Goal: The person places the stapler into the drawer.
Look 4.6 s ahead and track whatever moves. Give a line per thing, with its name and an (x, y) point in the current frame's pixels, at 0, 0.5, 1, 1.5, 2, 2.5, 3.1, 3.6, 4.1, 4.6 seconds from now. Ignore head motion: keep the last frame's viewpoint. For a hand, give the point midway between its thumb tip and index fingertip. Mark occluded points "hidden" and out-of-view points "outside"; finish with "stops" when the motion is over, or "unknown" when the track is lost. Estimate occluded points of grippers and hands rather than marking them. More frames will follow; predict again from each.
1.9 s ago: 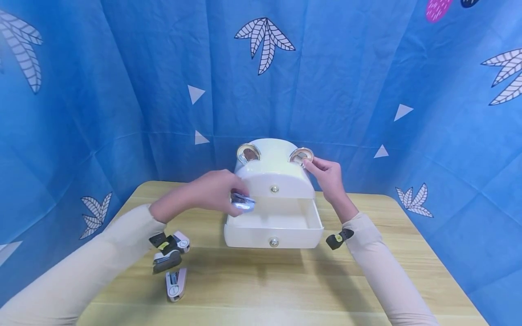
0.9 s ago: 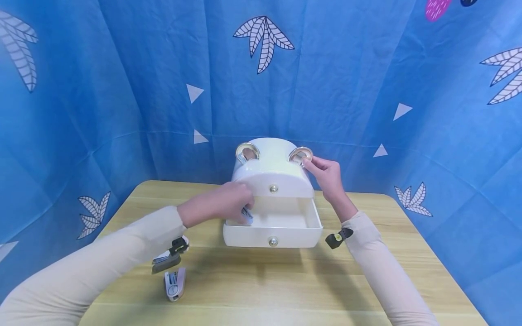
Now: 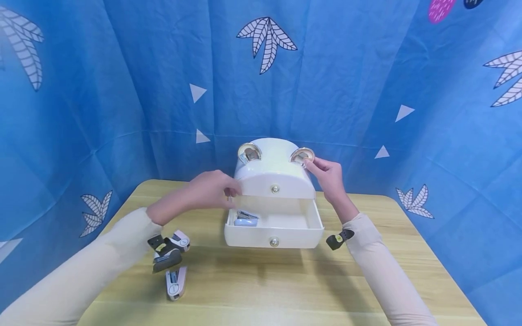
pale pink and white mini stapler: (180, 240) (180, 240) (180, 240) (177, 241) (180, 238) (186, 224) (203, 204) (241, 196) (265, 207) (274, 212)
left hand: (234, 204) (194, 217) (175, 237) (170, 242) (172, 241) (180, 225) (197, 203) (234, 198) (255, 209) (263, 215)

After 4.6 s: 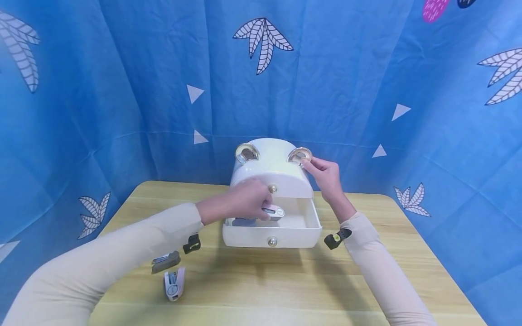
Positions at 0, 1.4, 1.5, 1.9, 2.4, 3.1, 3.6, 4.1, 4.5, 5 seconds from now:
white rectangular drawer with pearl knob: (272, 228) (272, 228) (272, 228) (272, 228) (272, 228) (271, 227) (271, 227) (272, 226) (271, 221) (271, 214)
left hand: (261, 216) (265, 207) (265, 205) (263, 200) (267, 257) (270, 248) (271, 246) (272, 245) (271, 238) (270, 226)

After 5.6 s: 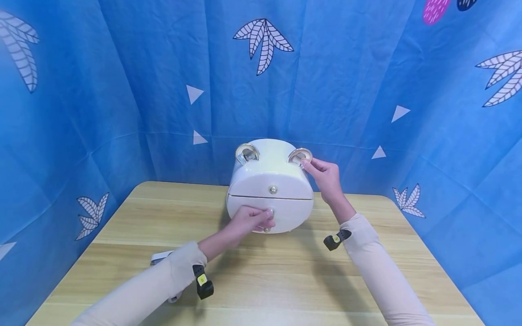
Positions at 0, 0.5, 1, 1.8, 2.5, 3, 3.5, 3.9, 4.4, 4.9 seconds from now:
left hand: (270, 217) (269, 214) (269, 215) (262, 233) stops

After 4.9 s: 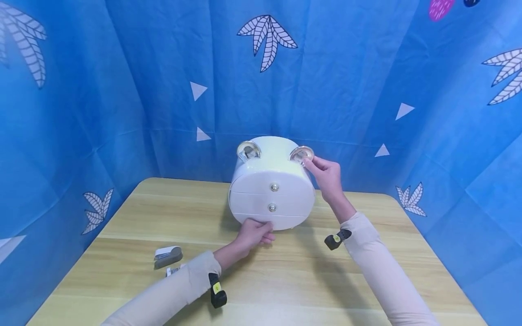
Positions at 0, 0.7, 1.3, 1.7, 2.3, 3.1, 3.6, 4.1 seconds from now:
white curved drawer with pearl knob: (272, 223) (271, 222) (271, 222) (272, 222) (271, 224) (268, 227) (269, 236) (271, 241)
left hand: (269, 228) (270, 228) (270, 230) (271, 230) (271, 236) (267, 243) (269, 261) (271, 271)

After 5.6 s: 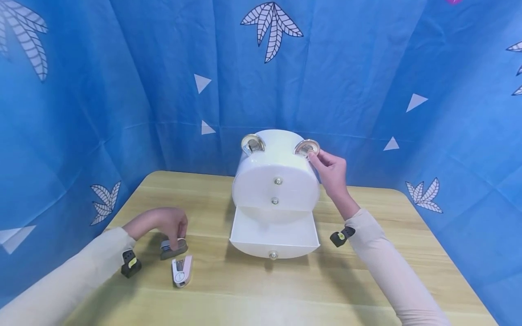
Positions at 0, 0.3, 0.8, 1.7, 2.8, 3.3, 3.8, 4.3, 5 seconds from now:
gray and white mini stapler: (173, 248) (174, 247) (180, 236) (237, 214) (277, 234) stops
pink and white mini stapler: (182, 271) (182, 271) (182, 271) (182, 271) (182, 271) (182, 271) (182, 271) (181, 270) (203, 253)
left hand: (172, 245) (169, 246) (173, 234) (233, 217) (243, 221) (234, 222) (195, 248) (181, 266) (198, 255)

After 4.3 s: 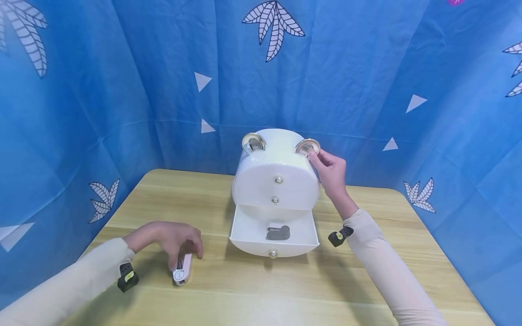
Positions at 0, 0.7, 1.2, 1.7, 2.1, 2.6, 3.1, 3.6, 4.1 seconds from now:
pink and white mini stapler: (182, 270) (205, 252) (204, 250) (202, 237) (209, 215) (225, 213) (239, 222) (240, 227) (243, 229)
left hand: (181, 266) (197, 254) (194, 253) (194, 238) (200, 216) (218, 215) (234, 221) (235, 228) (236, 229)

